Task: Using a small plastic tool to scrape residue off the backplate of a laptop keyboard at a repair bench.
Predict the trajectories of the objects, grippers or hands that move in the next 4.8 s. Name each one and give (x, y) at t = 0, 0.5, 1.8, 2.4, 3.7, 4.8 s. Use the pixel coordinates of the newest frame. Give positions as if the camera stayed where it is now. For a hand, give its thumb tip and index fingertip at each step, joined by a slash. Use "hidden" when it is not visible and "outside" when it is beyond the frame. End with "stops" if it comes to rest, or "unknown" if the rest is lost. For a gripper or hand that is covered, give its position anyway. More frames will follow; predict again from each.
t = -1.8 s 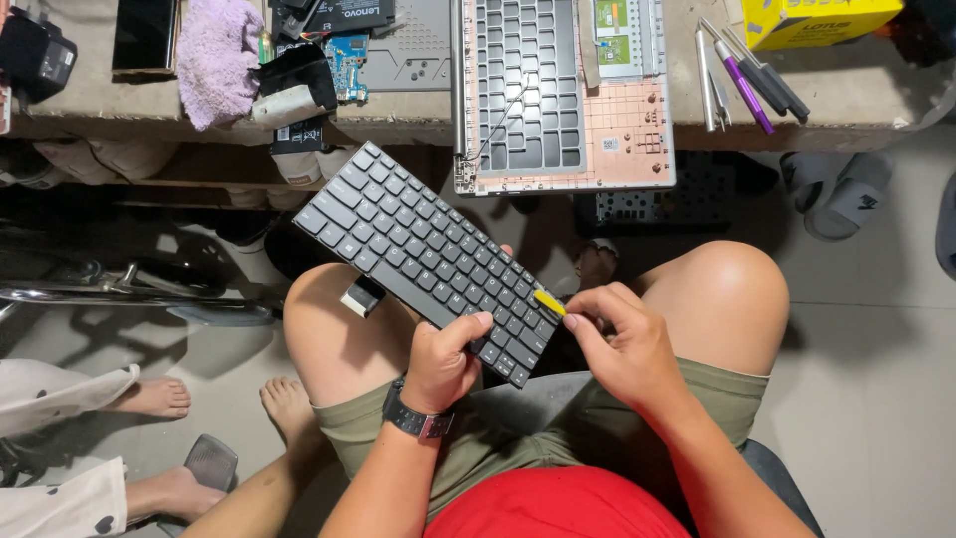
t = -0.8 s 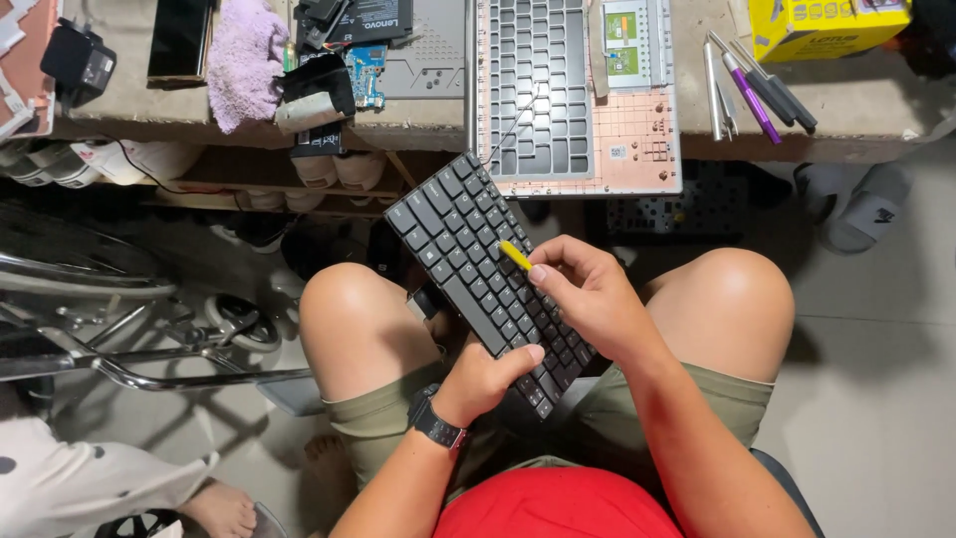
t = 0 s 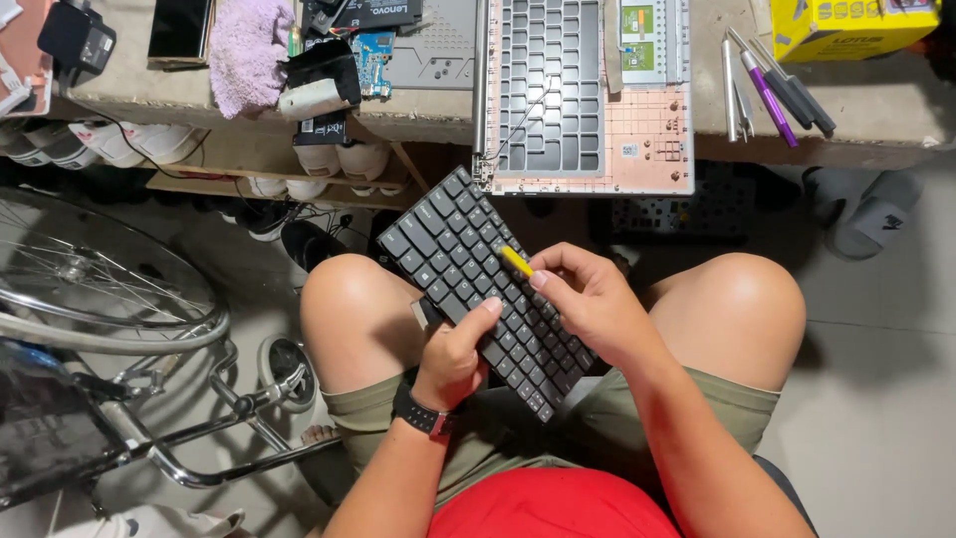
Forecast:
dark gray laptop keyboard: (485, 290) (477, 291) (522, 320) (528, 327) (435, 279) (484, 293)
small yellow plastic brush: (526, 269) (532, 286) (534, 250) (550, 262) (531, 319) (485, 260)
left hand: (503, 295)/(498, 283) (512, 309)/(498, 289) (537, 325)/(536, 318) (552, 337)/(540, 314) (454, 294)/(441, 295) (520, 308)/(490, 267)
right hand: (535, 277)/(528, 277) (541, 299)/(534, 284) (535, 245)/(532, 232) (546, 251)/(546, 237) (549, 326)/(539, 321) (500, 270)/(488, 263)

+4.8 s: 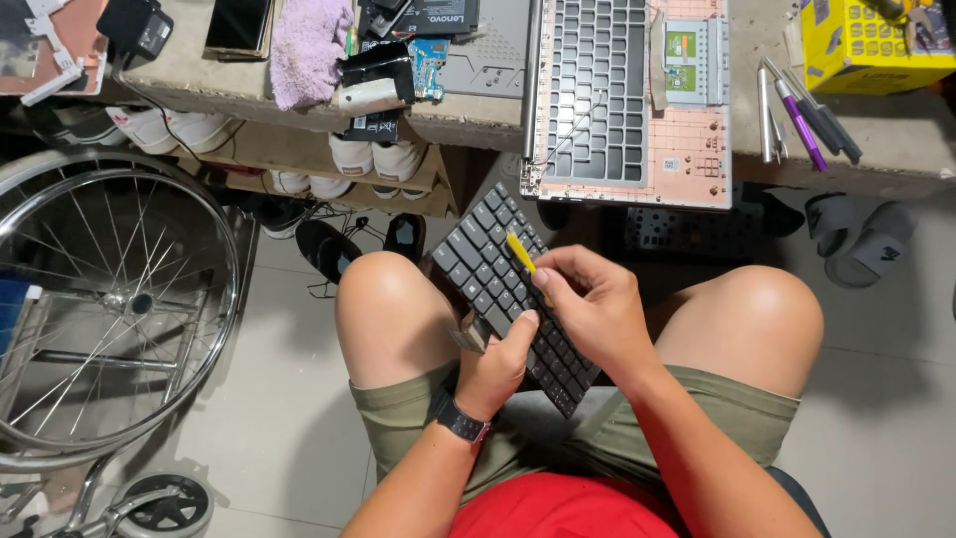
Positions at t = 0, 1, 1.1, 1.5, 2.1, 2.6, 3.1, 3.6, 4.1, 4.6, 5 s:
dark gray laptop keyboard: (517, 296) (488, 286) (494, 286) (495, 291) (453, 273) (474, 271) (472, 257) (451, 257) (460, 254) (444, 252) (436, 251)
small yellow plastic brush: (527, 262) (557, 321) (562, 323) (550, 306) (607, 335) (601, 313) (596, 298) (593, 317) (576, 301) (589, 316) (606, 327)
left hand: (550, 313)/(524, 271) (517, 299)/(474, 280) (518, 296)/(477, 280) (510, 295)/(475, 290) (476, 288)/(456, 298) (455, 278)/(451, 261) (484, 283)/(475, 262) (470, 281)/(453, 258) (486, 287)/(469, 262) (464, 280)/(447, 259) (456, 288)/(438, 272)
right hand: (542, 272)/(530, 265) (570, 331)/(560, 326) (577, 336)/(567, 331) (565, 318)/(554, 314) (621, 347)/(615, 342) (610, 322)/(599, 310) (611, 305)/(598, 295) (601, 320)/(592, 310) (585, 306)/(577, 295) (596, 320)/(584, 310) (612, 331)/(602, 322)

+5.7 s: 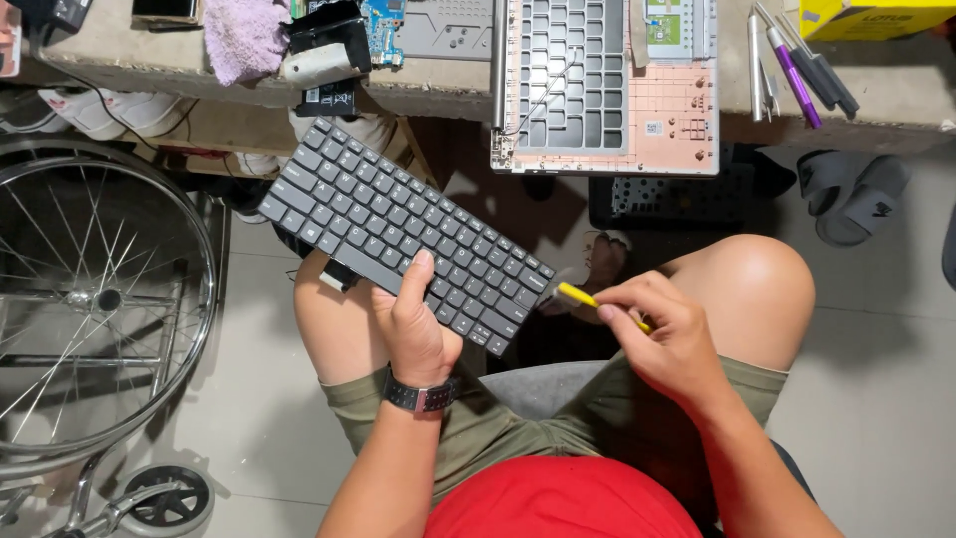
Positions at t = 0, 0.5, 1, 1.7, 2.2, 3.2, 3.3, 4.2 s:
dark gray laptop keyboard: (406, 235) (427, 236) (437, 237) (452, 244) (449, 245) (466, 250) (454, 251) (472, 259)
small yellow plastic brush: (596, 303) (559, 283) (550, 269) (550, 264) (542, 266) (538, 247) (537, 260) (534, 248)
left hand: (430, 264)/(402, 248) (454, 268)/(423, 244) (473, 271)/(448, 245) (472, 264)/(446, 232) (470, 265)/(443, 233) (471, 261)/(457, 235) (460, 263)/(451, 237) (475, 270)/(466, 248)
right hand: (605, 309)/(594, 299) (570, 287)/(559, 277) (558, 274)/(549, 262) (559, 269)/(551, 258) (551, 272)/(543, 263) (553, 258)/(540, 248) (550, 270)/(540, 261) (550, 264)/(544, 265)

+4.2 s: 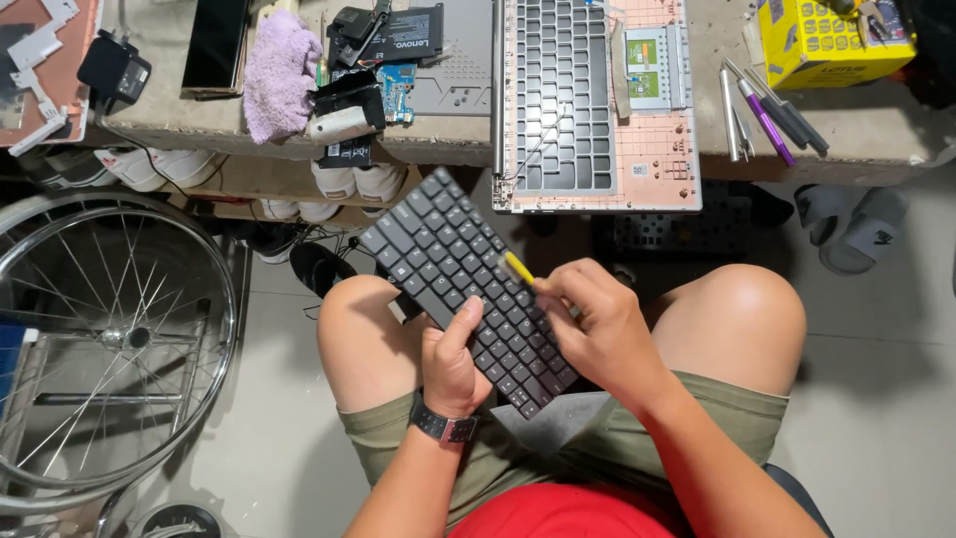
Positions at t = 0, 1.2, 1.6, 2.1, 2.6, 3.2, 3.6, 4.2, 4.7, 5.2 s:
dark gray laptop keyboard: (475, 291) (478, 295) (481, 297) (493, 298) (488, 296) (493, 295) (499, 300) (502, 305) (510, 308) (488, 297)
small yellow plastic brush: (530, 279) (529, 277) (527, 275) (529, 259) (532, 268) (534, 257) (532, 251) (532, 240) (535, 219) (536, 274)
left hand: (477, 301)/(469, 281) (481, 298)/(470, 276) (482, 302)/(470, 280) (491, 303)/(483, 282) (487, 303)/(479, 279) (491, 299)/(483, 278) (506, 308)/(499, 286) (512, 312)/(507, 293) (516, 315)/(512, 297) (491, 302)/(483, 278)
right hand: (546, 294)/(540, 294) (539, 289)/(525, 270) (541, 293)/(527, 276) (543, 282)/(533, 266) (544, 287)/(538, 271) (543, 274)/(542, 246) (540, 271)/(531, 247) (543, 262)/(536, 239) (543, 242)/(538, 220) (546, 290)/(531, 268)

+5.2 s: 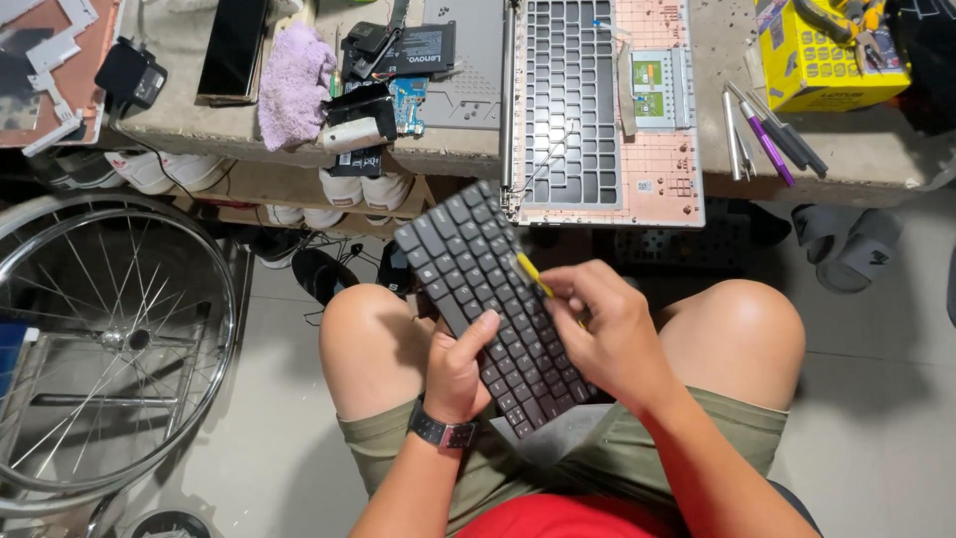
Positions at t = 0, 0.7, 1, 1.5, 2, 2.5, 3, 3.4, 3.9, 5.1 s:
dark gray laptop keyboard: (494, 306) (436, 284) (446, 290) (465, 294) (469, 293) (500, 305) (499, 305) (512, 311) (511, 311) (466, 300)
small yellow plastic brush: (544, 284) (566, 326) (552, 325) (531, 312) (532, 312) (529, 281) (521, 270) (522, 238) (521, 245) (531, 321)
left hand: (497, 311)/(490, 287) (425, 290)/(430, 289) (433, 294)/(442, 285) (455, 299)/(460, 283) (459, 298)/(463, 279) (497, 314)/(508, 299) (501, 312)/(517, 304) (524, 317)/(528, 302) (517, 317)/(527, 317) (464, 280)/(456, 289)
right hand: (552, 300)/(539, 278) (580, 340)/(565, 322) (566, 341)/(552, 326) (545, 327)/(533, 320) (546, 330)/(547, 335) (543, 301)/(535, 294) (534, 293)/(525, 284) (532, 259)/(523, 248) (533, 266)/(526, 257) (545, 335)/(544, 336)

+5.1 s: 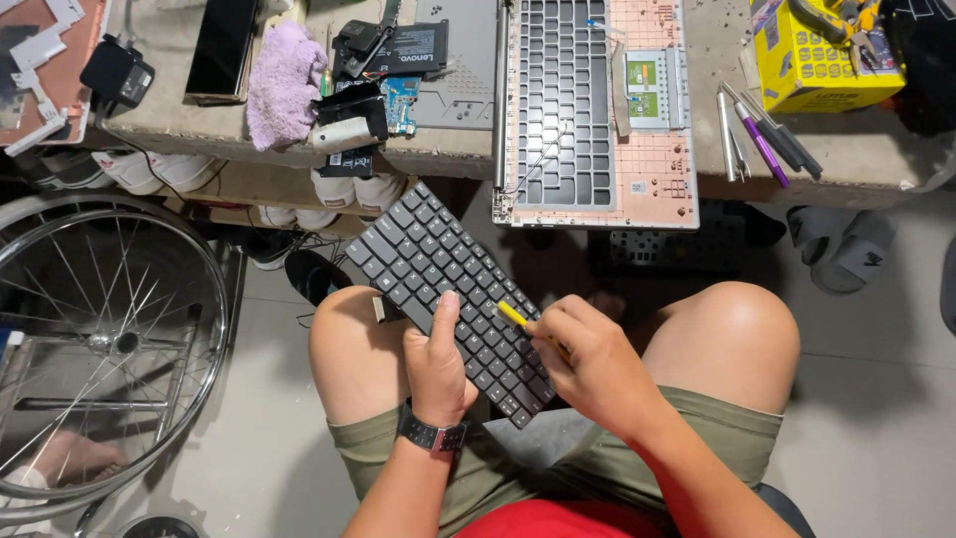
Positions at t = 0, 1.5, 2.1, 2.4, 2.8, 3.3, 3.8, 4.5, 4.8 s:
dark gray laptop keyboard: (460, 303) (431, 286) (413, 277) (415, 272) (447, 280) (431, 274) (440, 279) (443, 276) (451, 279)
small yellow plastic brush: (526, 324) (553, 344) (570, 342) (540, 339) (525, 334) (527, 338) (528, 338) (521, 330) (506, 318)
left hand: (458, 283)/(450, 292) (420, 263)/(416, 284) (409, 269)/(391, 288) (430, 280)/(427, 305) (457, 298)/(468, 311) (450, 290)/(461, 301) (458, 295)/(466, 303) (462, 317)/(451, 303) (473, 309)/(466, 294)
right hand: (540, 339)/(539, 340) (561, 356)/(559, 356) (585, 351)/(568, 345) (553, 347)/(539, 338) (536, 338)/(523, 331) (537, 346)/(529, 340) (538, 346)/(532, 343) (536, 341)/(529, 339) (521, 329)/(516, 325)

